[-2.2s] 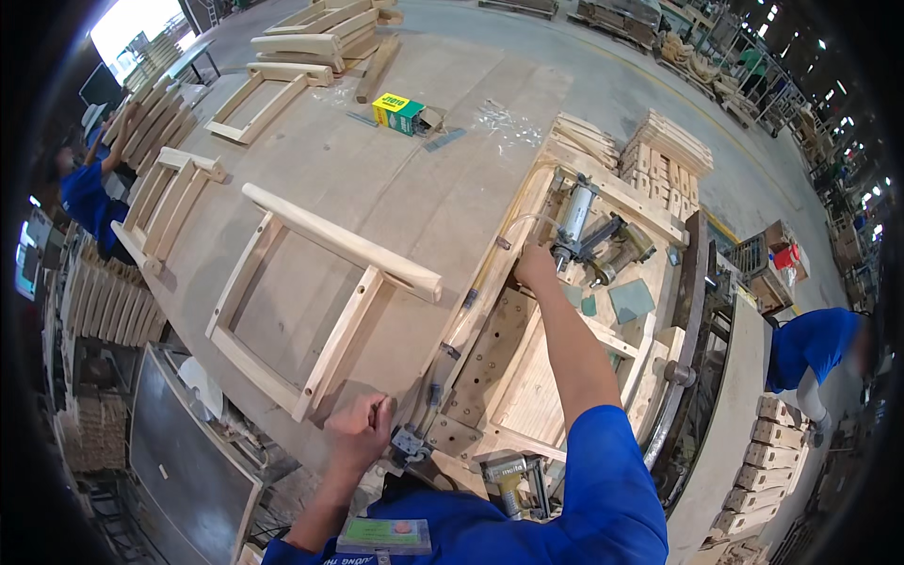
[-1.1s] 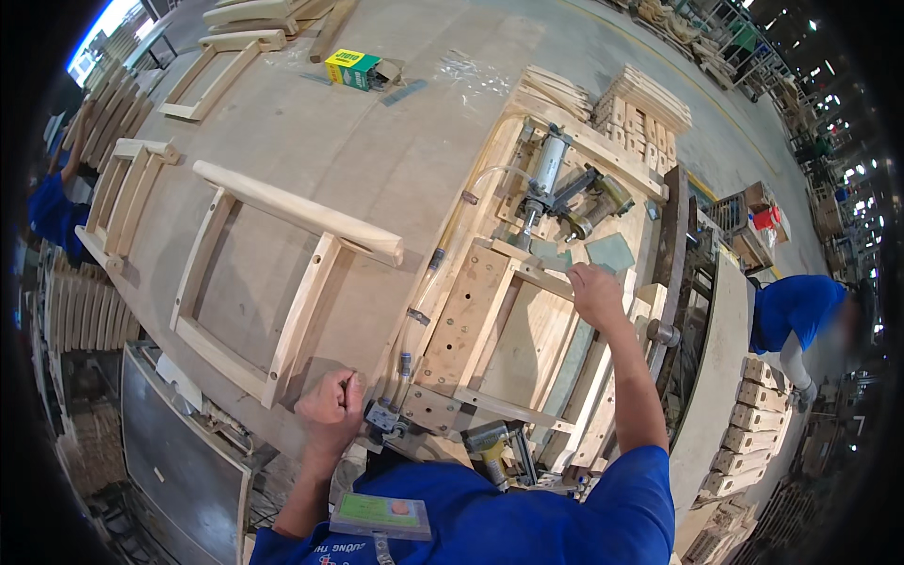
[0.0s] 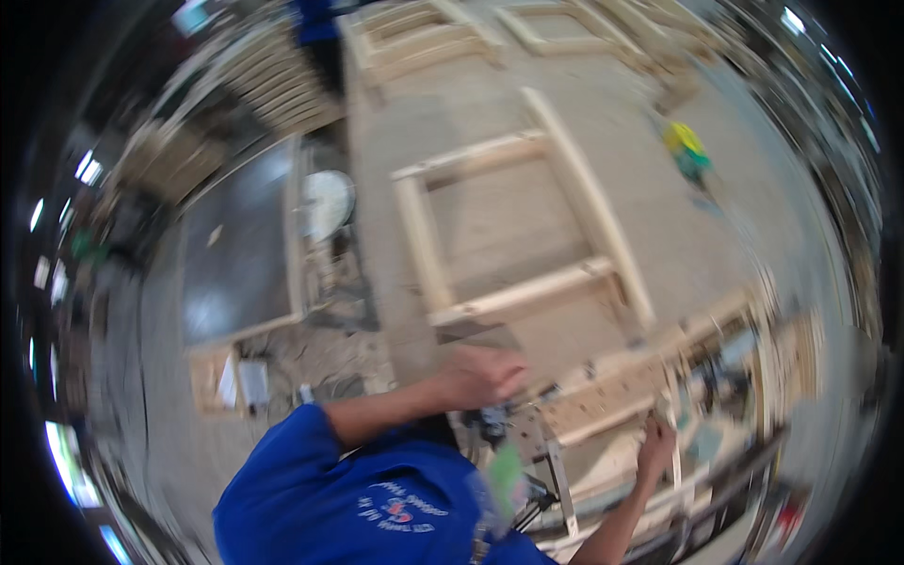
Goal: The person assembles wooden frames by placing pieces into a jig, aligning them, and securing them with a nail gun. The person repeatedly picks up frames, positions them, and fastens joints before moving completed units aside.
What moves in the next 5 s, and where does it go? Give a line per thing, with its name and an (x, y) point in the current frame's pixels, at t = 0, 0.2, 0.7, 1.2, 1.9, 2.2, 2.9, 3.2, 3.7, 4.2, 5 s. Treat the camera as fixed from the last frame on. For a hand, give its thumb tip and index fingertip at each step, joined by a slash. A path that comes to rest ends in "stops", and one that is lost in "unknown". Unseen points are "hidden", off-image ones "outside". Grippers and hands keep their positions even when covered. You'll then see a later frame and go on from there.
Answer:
yellow utility knife: hidden hidden hidden hidden hidden (401, 390) (404, 405) (364, 420) (604, 478) (653, 394) (645, 406)
left hand: (528, 376)/(528, 370) (530, 372)/(525, 363) (542, 366)/(532, 357) (560, 366)/(552, 355) (265, 397)/(272, 399) (235, 385)/(240, 388) (201, 372)/(206, 370) (276, 360)/(282, 363) (521, 420)/(523, 408) (521, 381)/(519, 378) (521, 384)/(521, 381)
right hand: (659, 424)/(658, 426) (677, 408)/(672, 410) (673, 410)/(689, 404) (652, 413)/(669, 391) (454, 423)/(488, 421) (390, 399)/(408, 398) (389, 407)/(408, 398) (365, 435)/(360, 417) (602, 474)/(601, 468) (657, 396)/(655, 396) (656, 393)/(650, 394)

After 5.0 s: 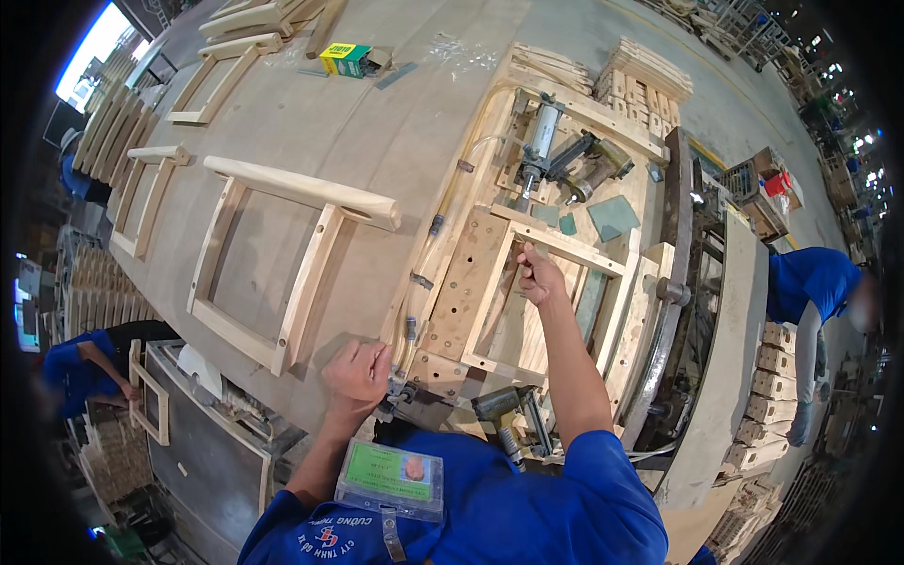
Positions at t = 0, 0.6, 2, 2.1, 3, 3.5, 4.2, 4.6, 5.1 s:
yellow utility knife: (528, 258) (532, 247) (524, 237) (522, 234) (541, 259) (564, 295) (568, 300) stops
left hand: (385, 352)/(381, 350) (385, 352)/(382, 349) (481, 266)/(477, 260) (493, 239)/(489, 235) (507, 230)/(499, 231) (517, 279)/(517, 277) (506, 223)/(498, 223) (510, 237)/(507, 229) (512, 223)/(501, 220)
right hand: (526, 241)/(522, 246) (527, 242)/(525, 252) (521, 240)/(528, 242) (521, 241)/(528, 240) (533, 253)/(533, 254) (559, 290)/(560, 295) (560, 296)/(560, 305) stops

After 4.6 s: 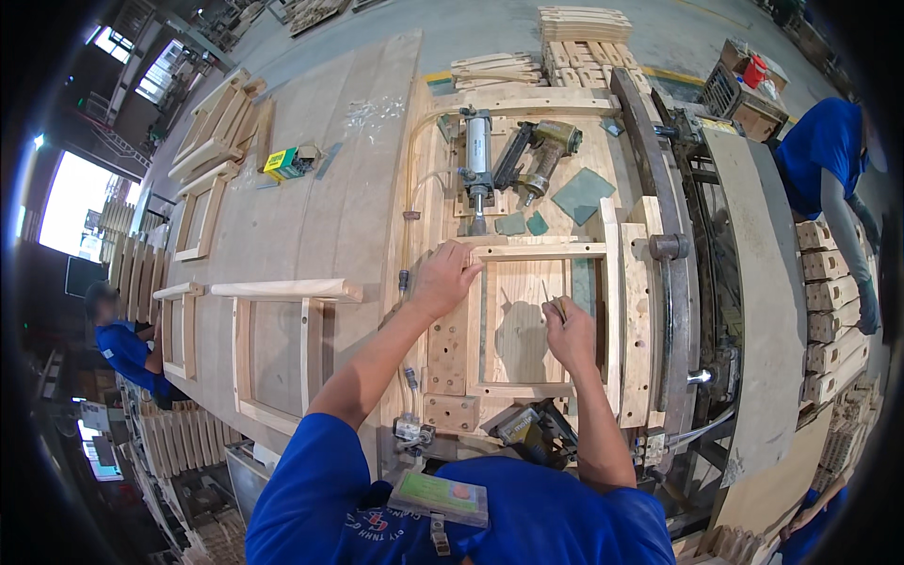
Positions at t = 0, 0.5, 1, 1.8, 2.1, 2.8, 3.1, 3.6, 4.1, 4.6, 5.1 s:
yellow utility knife: (555, 309) (559, 305) (551, 310) (539, 354) (560, 364) (548, 351) (543, 346) (604, 217) hidden hidden hidden
left hand: (477, 265)/(472, 258) (477, 250)/(468, 251) (470, 262)/(469, 261) (479, 374)/(474, 372) (406, 410)/(405, 407) (404, 425)/(402, 421) (385, 413)/(384, 410) (396, 413)/(397, 410) (399, 441)/(399, 442) (441, 493)/(439, 478) (546, 399)/(543, 379)
right hand: (547, 306)/(553, 315) (548, 304)/(554, 312) (542, 307)/(547, 313) (525, 357)/(526, 360) (549, 363)/(549, 363) (549, 264)/(544, 268) (557, 317)/(529, 326) (629, 212)/(603, 214) (547, 443)/(549, 426) (652, 478)/(674, 470) (652, 467)/(658, 461)

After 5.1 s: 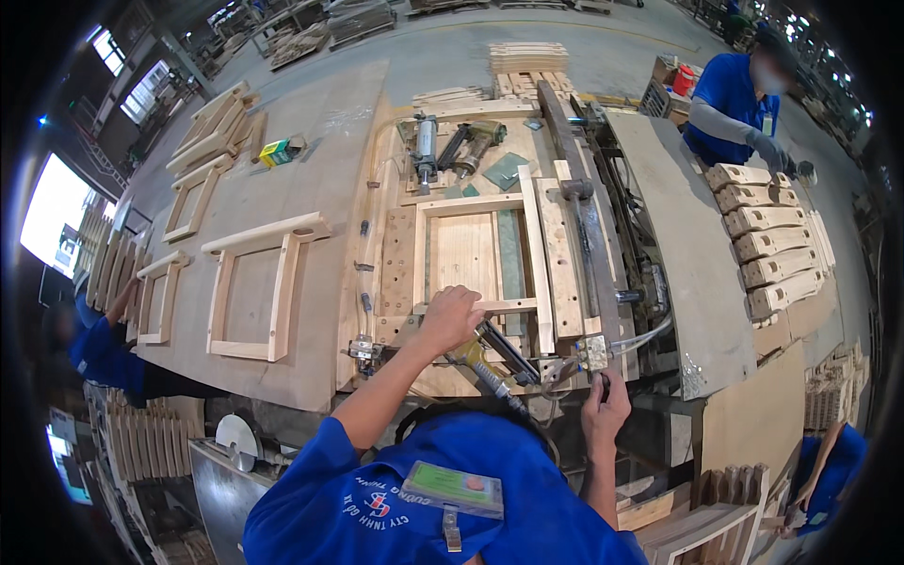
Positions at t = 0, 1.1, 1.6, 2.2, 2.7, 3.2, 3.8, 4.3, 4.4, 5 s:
wooden frame with round rail: (480, 257) (480, 257) (480, 257) (488, 222) (314, 135) (202, 314) (236, 298) stops
left hand: (482, 314)/(478, 298) (370, 354)/(367, 355) (389, 363)/(382, 357) (428, 304)/(415, 272) (249, 264)/(230, 249) (172, 336)/(172, 340) (209, 338)/(223, 348) (282, 296)/(267, 292) (299, 300)/(282, 289) (300, 267)/(282, 239)
right hand: (599, 378)/(604, 372) (603, 333)/(608, 328) (544, 280)/(553, 271) (567, 245)/(579, 223) (423, 140)/(418, 106) (244, 356)/(195, 336) (282, 369)/(251, 351) (289, 389)/(261, 361) (316, 393)/(289, 361) (680, 481)/(694, 475)

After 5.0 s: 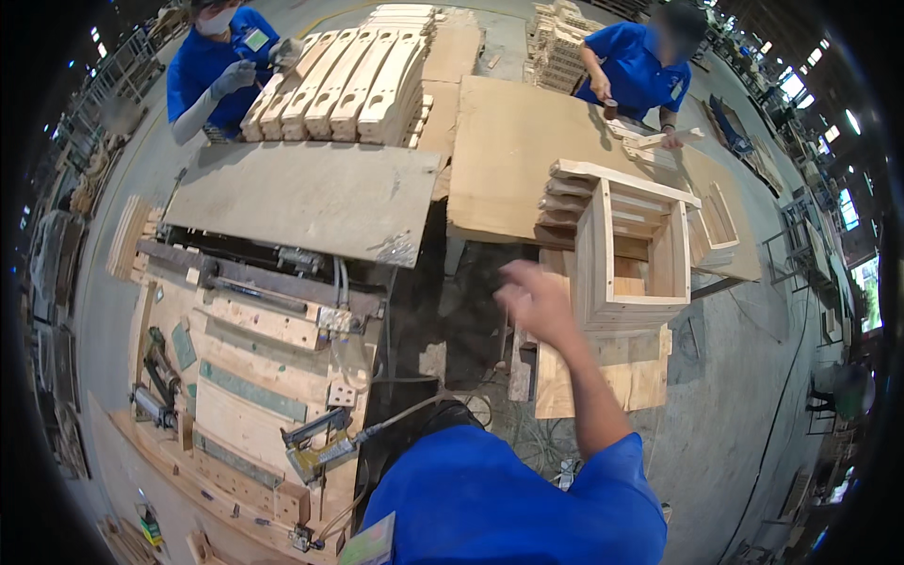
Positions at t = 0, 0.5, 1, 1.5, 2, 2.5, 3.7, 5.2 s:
wooden frame with round rail: (638, 237) (645, 230) (757, 270) (109, 448) (167, 461) (212, 425) (220, 429) (216, 433)
yellow nail gun with air hose: (319, 446) (319, 446) (319, 446) (319, 446) (319, 446) (319, 446) (311, 441) (260, 287)
left hand: (235, 560)/(214, 564) (178, 503)/(160, 503) (286, 377)/(233, 340) (157, 432)/(169, 438) (184, 476)/(181, 484) (284, 438)/(272, 436) (284, 450)/(278, 449) (288, 444)/(280, 441)
right hand: (502, 293)/(506, 270) (606, 236)/(619, 237) (579, 150)/(580, 120) (247, 390)/(227, 350) (217, 367)/(194, 332) (262, 362)/(251, 335) (340, 451)/(321, 423) (284, 436)/(276, 433)

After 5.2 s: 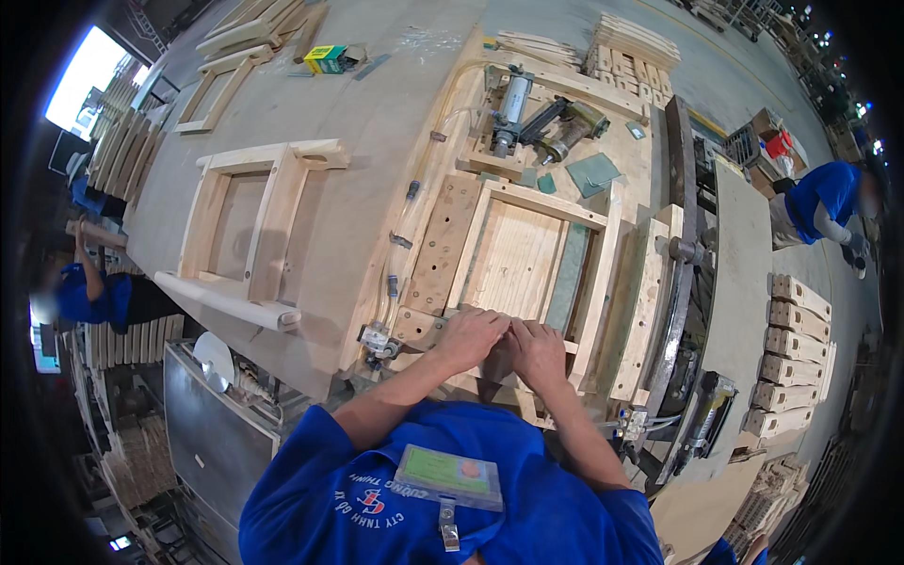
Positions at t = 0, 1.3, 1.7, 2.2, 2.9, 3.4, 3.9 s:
metal hammer: (685, 275) (685, 275) (685, 275) (657, 264) (583, 380) (713, 157) (772, 159)
left hand: (502, 334)/(504, 322) (522, 305)/(517, 301) (524, 306)/(520, 304) stops
right hand: (514, 336)/(516, 321) (690, 385)/(694, 378) (661, 403)/(670, 395) (639, 296)/(654, 290) (570, 406)/(569, 419) (654, 182)/(609, 168) (755, 203)/(707, 205)

